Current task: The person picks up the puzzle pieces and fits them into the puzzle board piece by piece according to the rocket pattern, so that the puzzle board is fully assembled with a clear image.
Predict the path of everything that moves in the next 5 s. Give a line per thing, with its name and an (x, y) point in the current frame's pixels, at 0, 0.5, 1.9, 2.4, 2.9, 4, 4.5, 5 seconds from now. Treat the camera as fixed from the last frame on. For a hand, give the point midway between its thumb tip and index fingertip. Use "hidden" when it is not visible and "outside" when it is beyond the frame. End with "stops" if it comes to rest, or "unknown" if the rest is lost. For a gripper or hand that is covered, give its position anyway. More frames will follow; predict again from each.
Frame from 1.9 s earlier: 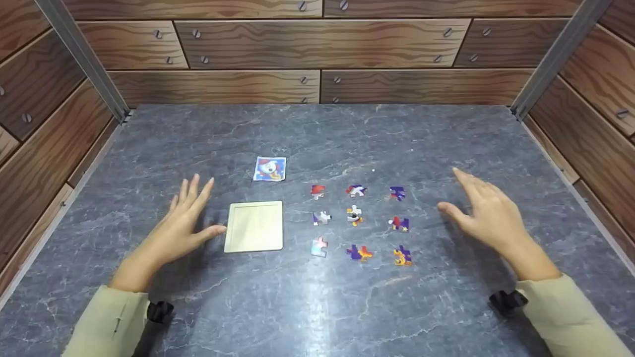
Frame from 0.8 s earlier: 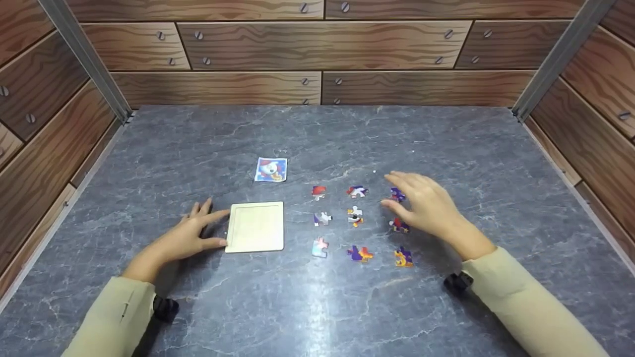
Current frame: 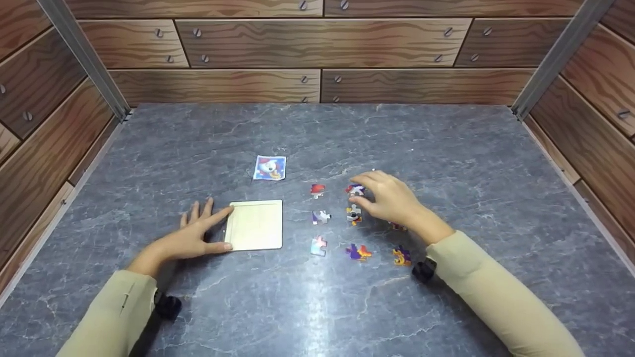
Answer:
red corner puzzle piece: (317, 189) (317, 189) (317, 191) (318, 190) (314, 189) (277, 200) (257, 207) (246, 212)
right hand: (357, 194) (345, 191) (330, 198) (332, 196) (327, 195) (291, 206) (272, 213) (262, 218)

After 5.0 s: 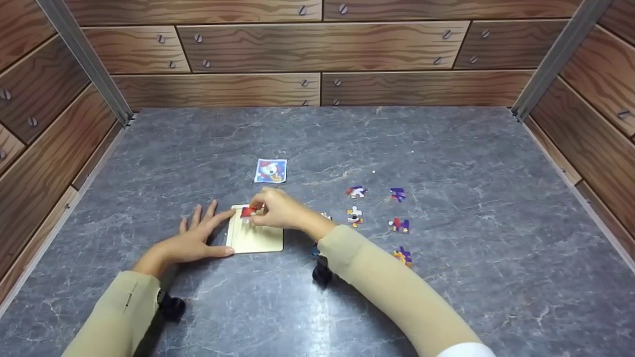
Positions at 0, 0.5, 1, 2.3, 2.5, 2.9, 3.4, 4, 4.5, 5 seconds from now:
right hand: (263, 220) (263, 225) (259, 221) (261, 218) (267, 216) (282, 210) (308, 203) (339, 192) (361, 187) (368, 193)

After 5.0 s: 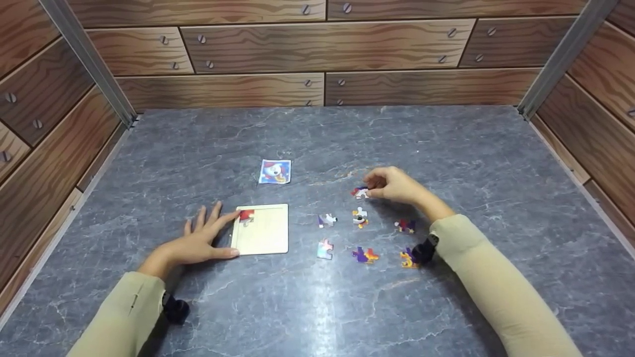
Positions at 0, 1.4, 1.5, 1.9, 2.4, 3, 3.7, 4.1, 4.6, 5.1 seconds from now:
red, white and purple puzzle piece: (361, 192) (361, 191) (361, 191) (359, 186) (351, 184) (337, 189) (313, 198) (299, 203) (283, 209) (269, 213)
right hand: (373, 193) (374, 198) (374, 197) (372, 193) (365, 193) (350, 197) (328, 205) (314, 208) (299, 215) (285, 217)

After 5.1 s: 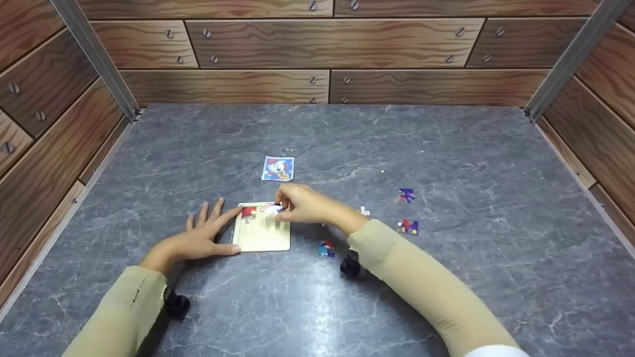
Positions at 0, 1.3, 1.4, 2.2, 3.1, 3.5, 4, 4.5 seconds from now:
right hand: (288, 215) (279, 216) (279, 216) (272, 216) (276, 216) (280, 218) (278, 214) (286, 213)

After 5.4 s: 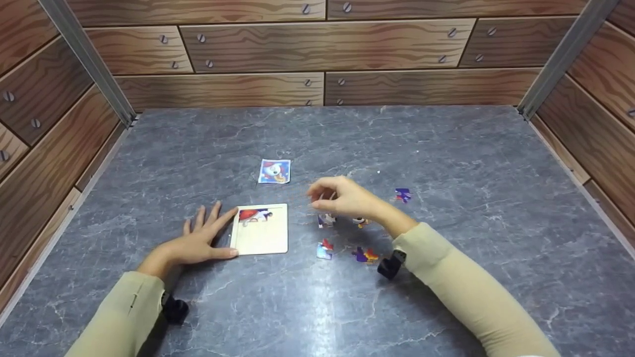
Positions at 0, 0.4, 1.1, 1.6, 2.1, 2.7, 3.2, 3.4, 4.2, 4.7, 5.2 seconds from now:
purple corner puzzle piece: (403, 194) (403, 194) (403, 194) (403, 194) (403, 194) (403, 194) (403, 195) (403, 195) (403, 189) (394, 186) (378, 188)
right hand: (320, 206) (339, 199) (378, 192) (403, 190) (414, 192) (411, 199) (412, 201) (411, 201) (413, 196) (402, 193) (387, 195)

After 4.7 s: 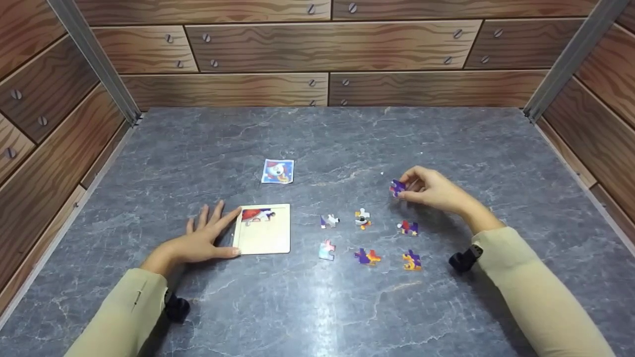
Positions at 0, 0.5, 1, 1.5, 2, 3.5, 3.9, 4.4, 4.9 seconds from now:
purple corner puzzle piece: (398, 187) (381, 189) (361, 195) (341, 196) (316, 199) (278, 215) stops
right hand: (406, 195) (391, 197) (372, 202) (353, 203) (329, 206) (292, 217) (292, 218) (287, 217) (287, 215)

